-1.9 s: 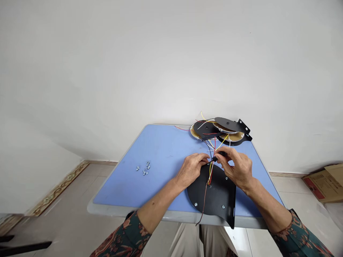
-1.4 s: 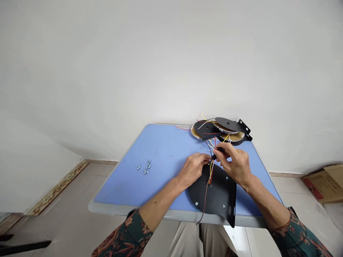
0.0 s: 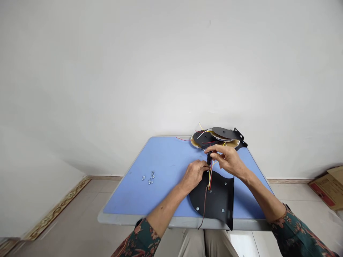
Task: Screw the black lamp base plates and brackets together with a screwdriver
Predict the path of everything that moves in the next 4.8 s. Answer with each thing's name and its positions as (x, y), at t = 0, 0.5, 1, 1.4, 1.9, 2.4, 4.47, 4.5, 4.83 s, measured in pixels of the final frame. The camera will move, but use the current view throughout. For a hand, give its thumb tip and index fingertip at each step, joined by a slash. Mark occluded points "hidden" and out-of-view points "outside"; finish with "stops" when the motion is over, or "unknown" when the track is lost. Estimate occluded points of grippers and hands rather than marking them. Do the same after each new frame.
black lamp base plate with screws and wires: (213, 197) (213, 197) (212, 196) (212, 196) (212, 196) (212, 195) (160, 144) stops
black-handled screwdriver: (209, 159) (208, 160) (209, 161) (209, 161) (210, 162) (210, 161) hidden hidden (178, 150)
left hand: (206, 166)/(209, 171) (205, 167)/(207, 172) (206, 168)/(209, 170) (206, 167)/(209, 170) (206, 167)/(209, 170) (206, 167)/(209, 170) (147, 144)/(149, 144) stops

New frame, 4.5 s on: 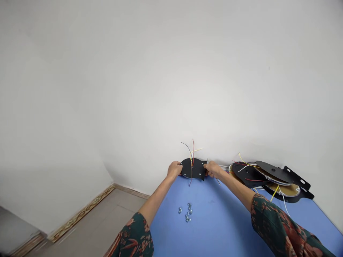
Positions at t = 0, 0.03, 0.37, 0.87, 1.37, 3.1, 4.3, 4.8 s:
black-handled screwdriver: hidden hidden (221, 183) (329, 224) (313, 248) outside stops
black base plate with bracket: (278, 173) (278, 173) (278, 173) (278, 173) (277, 173) (324, 246) (303, 251) (310, 244)
gold lamp disc with wires: (272, 179) (272, 179) (272, 179) (272, 179) (272, 179) outside outside outside
left hand: (182, 167)/(184, 167) (182, 167)/(184, 167) (184, 166)/(183, 167) (226, 169)/(226, 168) (257, 165)/(253, 167) (246, 250)/(252, 242) (281, 235)/(278, 248) outside

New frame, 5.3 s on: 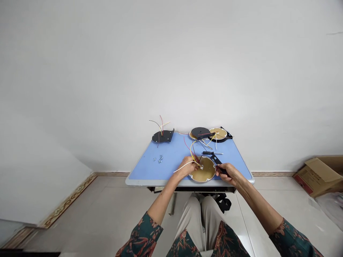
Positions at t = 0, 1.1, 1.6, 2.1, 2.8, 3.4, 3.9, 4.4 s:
black base plate with bracket: (214, 160) (203, 157) (191, 150) (182, 158) (189, 160) stops
left hand: (196, 166)/(199, 165) (200, 171)/(197, 166) (200, 171)/(202, 171) (202, 169)/(204, 169) (202, 168)/(201, 169) (201, 166)/(202, 166) (199, 152)/(195, 153) (198, 146)/(196, 148)
right hand: (218, 166)/(217, 168) (215, 163)/(215, 165) (203, 152)/(202, 155) (196, 150)/(196, 149) (202, 171)/(202, 174) (205, 171)/(200, 172) stops

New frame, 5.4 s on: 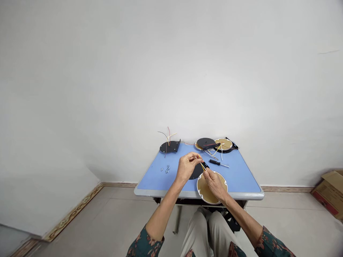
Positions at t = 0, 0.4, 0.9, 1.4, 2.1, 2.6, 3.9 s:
black base plate with bracket: (196, 171) (196, 171) (196, 171) (196, 171) (196, 171) (194, 167) (185, 153)
gold lamp disc with wires: (211, 188) (216, 185) (215, 182) (215, 182) stops
left hand: (203, 158)/(201, 159) (201, 155)/(200, 156) (203, 154)/(201, 154) (203, 158)/(202, 155) (204, 157)/(203, 157) (195, 180)/(189, 163) (179, 153)/(180, 156)
right hand: (203, 170)/(207, 179) (206, 165)/(209, 172) (203, 157)/(201, 162) (204, 156)/(204, 162) (205, 160)/(202, 164) (208, 159)/(205, 163) (207, 161)/(206, 166)

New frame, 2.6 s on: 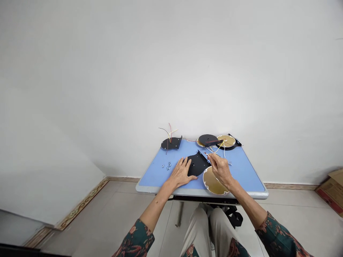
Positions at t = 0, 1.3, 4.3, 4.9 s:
black base plate with bracket: (195, 165) (187, 151) (210, 166) (211, 168)
left hand: (196, 178)/(191, 160) (180, 150)/(182, 153) (196, 167)/(199, 170) (197, 163)/(200, 164)
right hand: (210, 157)/(207, 161) (209, 159)/(208, 164) (212, 171)/(212, 176) (211, 162)/(215, 163)

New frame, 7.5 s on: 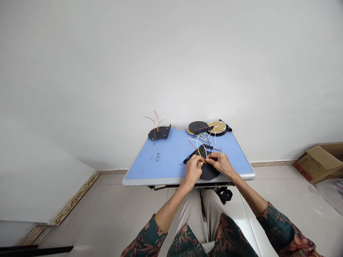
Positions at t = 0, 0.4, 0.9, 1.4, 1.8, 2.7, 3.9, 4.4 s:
left hand: (201, 163)/(205, 163) (202, 163)/(205, 164) (202, 160)/(202, 162) (205, 157)/(207, 161) (199, 165)/(206, 160) (198, 176)/(202, 169) (192, 171)/(197, 162) (192, 171)/(198, 166)
right hand: (206, 159)/(206, 163) (207, 159)/(207, 163) (208, 160)/(207, 163) (206, 162)/(209, 165) (206, 160)/(207, 163) (216, 161)/(214, 155) (216, 164)/(218, 157) (216, 164)/(219, 158)

